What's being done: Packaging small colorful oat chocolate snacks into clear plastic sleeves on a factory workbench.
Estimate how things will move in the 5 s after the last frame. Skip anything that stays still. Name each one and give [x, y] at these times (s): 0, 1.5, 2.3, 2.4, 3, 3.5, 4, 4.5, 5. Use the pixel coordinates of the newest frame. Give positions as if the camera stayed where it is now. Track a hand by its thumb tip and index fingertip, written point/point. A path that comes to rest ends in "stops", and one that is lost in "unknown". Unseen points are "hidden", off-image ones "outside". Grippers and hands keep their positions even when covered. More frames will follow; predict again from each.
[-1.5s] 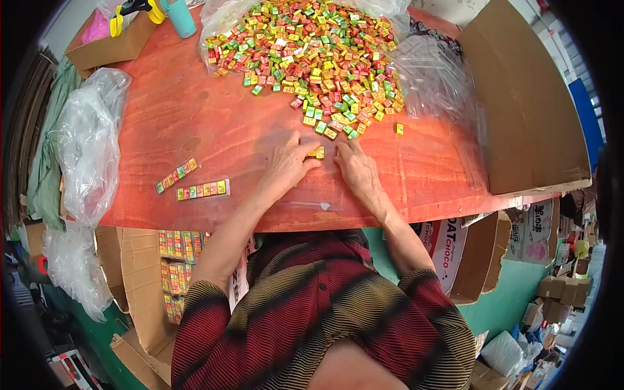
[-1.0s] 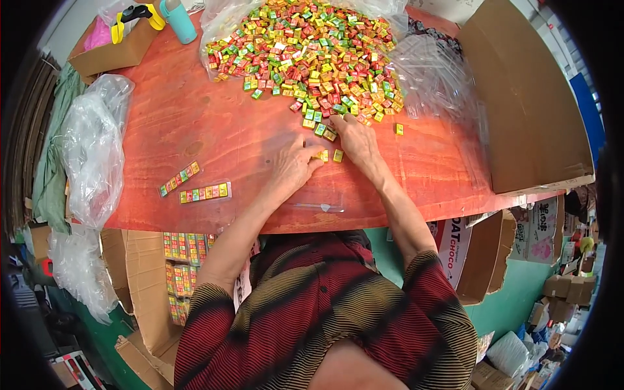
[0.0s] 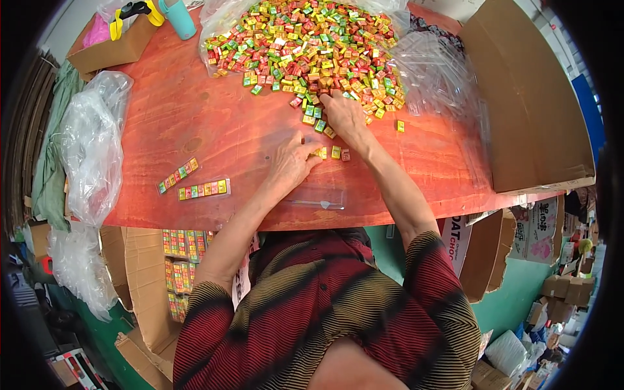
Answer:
row of colorful wrapped snacks: [317, 152] [307, 157] [302, 159] [302, 159] [310, 161] [317, 163] [311, 162] [310, 195] [306, 194]
yellow wrapped snack: [335, 152] hidden [338, 167] [338, 169] [337, 167] [333, 165] hidden hidden hidden
red wrapped snack: hidden hidden [323, 162] [323, 162] [323, 162] [327, 164] [325, 162] [321, 190] [323, 187]
left hand: [320, 162]/[322, 149] [312, 165]/[312, 151] [308, 167]/[307, 152] [308, 168]/[308, 153] [313, 168]/[314, 154] [312, 170]/[315, 155] [303, 167]/[310, 152] [304, 196]/[303, 178] [314, 214]/[303, 182]
right hand: [332, 109]/[330, 107] [329, 158]/[332, 151] [331, 176]/[335, 155] [340, 175]/[348, 152] [342, 180]/[349, 161] [335, 174]/[333, 156] [333, 171]/[326, 152] [331, 198]/[328, 180] [326, 219]/[335, 188]

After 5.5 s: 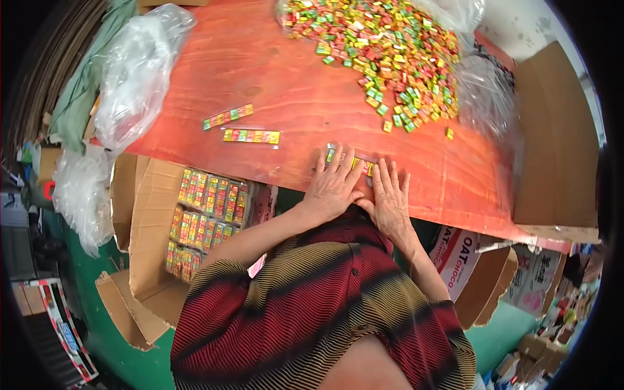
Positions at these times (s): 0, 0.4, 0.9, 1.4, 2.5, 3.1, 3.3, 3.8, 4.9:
row of colorful wrapped snacks: [352, 162] [275, 156] [248, 142] [214, 115] [219, 116] stops
clear plastic sleeve: [352, 164] [276, 158] [246, 145] [212, 116] [218, 117] stops
clear plastic sleeve: hidden hidden hidden hidden [380, 172] [357, 159] [355, 155] [352, 149] [354, 146]
clear plastic sleeve: hidden hidden hidden hidden [393, 167] [387, 145] [375, 146] [375, 141] [412, 152]
left hand: [361, 195]/[362, 162] [301, 174]/[280, 141] [268, 153]/[252, 128] [222, 120]/[212, 98] [367, 174]/[373, 167] [362, 165]/[368, 149] [351, 165]/[353, 153] [355, 159]/[358, 143] [358, 168]/[363, 155]
right hand: [357, 204]/[377, 167] [294, 187]/[299, 151] [331, 179]/[336, 146] [477, 176]/[491, 170] [387, 189]/[388, 181] [388, 165]/[386, 163] [374, 163]/[372, 163] [373, 152]/[374, 154] [408, 162]/[413, 158]

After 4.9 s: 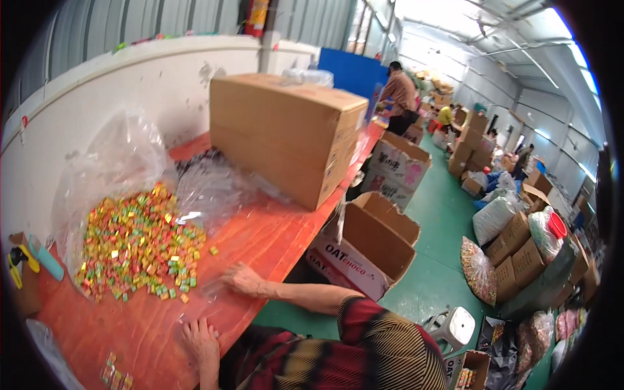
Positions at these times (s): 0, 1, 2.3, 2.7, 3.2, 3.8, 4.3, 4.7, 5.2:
clear plastic sleeve: [195, 323] [194, 326] [191, 329] [188, 328] [189, 337] [192, 346] [192, 346] [192, 346] [190, 350]
clear plastic sleeve: [215, 287] [216, 297] [216, 297] [216, 297] [216, 297] [213, 298] [217, 318] [224, 315] [225, 313]
clear plastic sleeve: hidden [225, 225] [257, 253] [251, 258] [240, 270] [237, 271] [244, 269] [240, 270] [232, 277]
left hand: [214, 329]/[206, 321] [210, 341]/[204, 335] [207, 339]/[199, 335] [205, 337]/[197, 333] [210, 341]/[201, 333] [222, 306]/[217, 296] [246, 317]/[239, 314] [244, 321]/[236, 315] [213, 348]/[194, 337]
right hand: [229, 288]/[228, 283] [232, 218]/[236, 220] [260, 237]/[260, 234] [233, 308]/[225, 297] [251, 276]/[243, 271] [265, 240]/[255, 229] [255, 263]/[246, 259] [260, 264]/[256, 257] [263, 245]/[261, 240]

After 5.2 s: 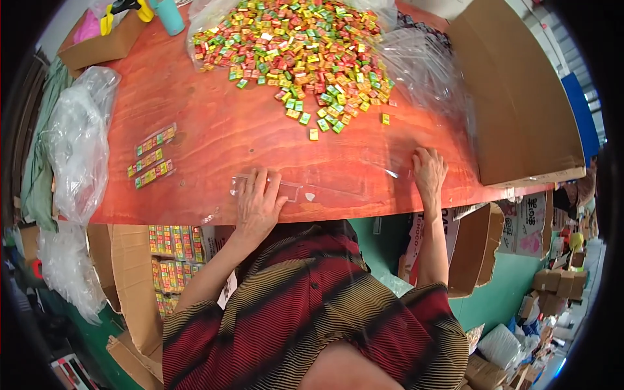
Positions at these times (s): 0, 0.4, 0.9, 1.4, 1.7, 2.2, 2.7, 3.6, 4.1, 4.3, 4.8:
row of colorful wrapped snacks: hidden hidden hidden hidden hidden hidden [265, 129] [272, 126] [282, 125] [280, 131] [277, 134]
left hand: [286, 199]/[279, 175] [296, 144]/[293, 119] [285, 133]/[281, 117] [281, 133]/[279, 119] [276, 137]/[271, 120] [285, 132]/[280, 112] [269, 136]/[265, 120] [273, 142]/[268, 118] [287, 134]/[283, 117] [284, 139]/[280, 121] [280, 142]/[279, 129]
right hand: [417, 157]/[420, 151] [329, 143]/[335, 122] [304, 109]/[303, 95] [288, 76]/[285, 74] [295, 116]/[286, 112] [317, 122]/[316, 114] [286, 126]/[280, 117] [294, 133]/[287, 111] [301, 127]/[290, 114] [294, 132]/[286, 119] [298, 141]/[299, 130]

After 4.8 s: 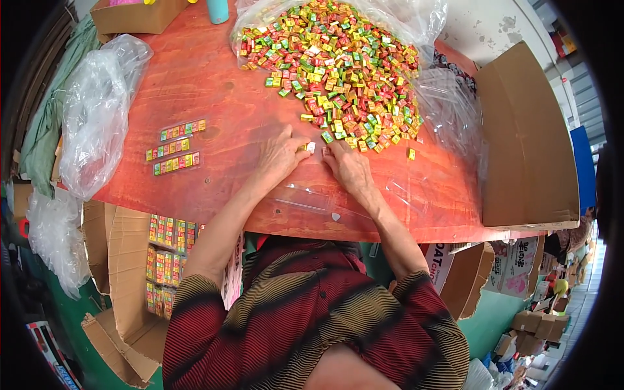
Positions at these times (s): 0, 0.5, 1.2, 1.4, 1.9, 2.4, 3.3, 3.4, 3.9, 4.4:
row of colorful wrapped snacks: [307, 147] [307, 149] [293, 149] [296, 149] [302, 151] [294, 152] [301, 154] [301, 154] [303, 154] [307, 184]
left hand: [310, 155]/[310, 142] [308, 159]/[309, 145] [296, 159]/[295, 145] [296, 159]/[294, 144] [297, 159]/[296, 145] [292, 161]/[291, 145] [297, 162]/[299, 148] [293, 161]/[297, 147] [294, 163]/[294, 146] [298, 191]/[298, 174]
right hand: [327, 158]/[330, 147] [333, 147]/[332, 139] [313, 137]/[318, 129] [310, 149]/[318, 141] [329, 152]/[330, 140] [330, 155]/[336, 145] [321, 164]/[316, 148] [320, 165]/[316, 149] [319, 164]/[317, 150] [322, 192]/[320, 175]

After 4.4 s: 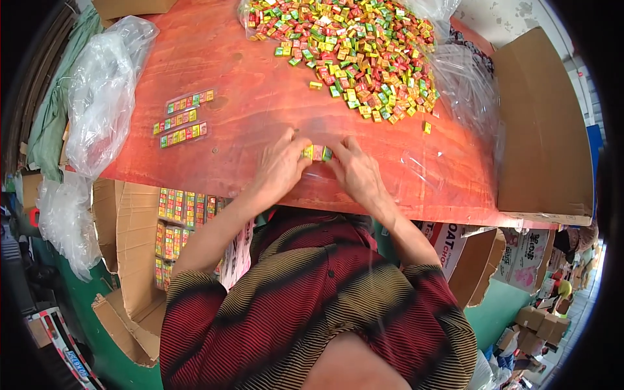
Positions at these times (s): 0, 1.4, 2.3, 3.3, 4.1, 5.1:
clear plastic sleeve: [314, 168] [297, 170] [254, 165] [169, 142] stops
clear plastic sleeve: [421, 171] [421, 171] [421, 171] [407, 172] [404, 166] [404, 166]
row of colorful wrapped snacks: [317, 153] [297, 171] [251, 165] [169, 141] stops
left hand: [309, 162]/[308, 145] [298, 199]/[289, 165] [292, 189]/[276, 154] [324, 180]/[328, 155] [322, 100]/[325, 85] [288, 136]/[288, 123]
right hand: [333, 164]/[331, 147] [303, 212]/[321, 170] [353, 182]/[350, 163] [390, 172]/[390, 163] [341, 105]/[342, 90] [313, 111]/[309, 107]

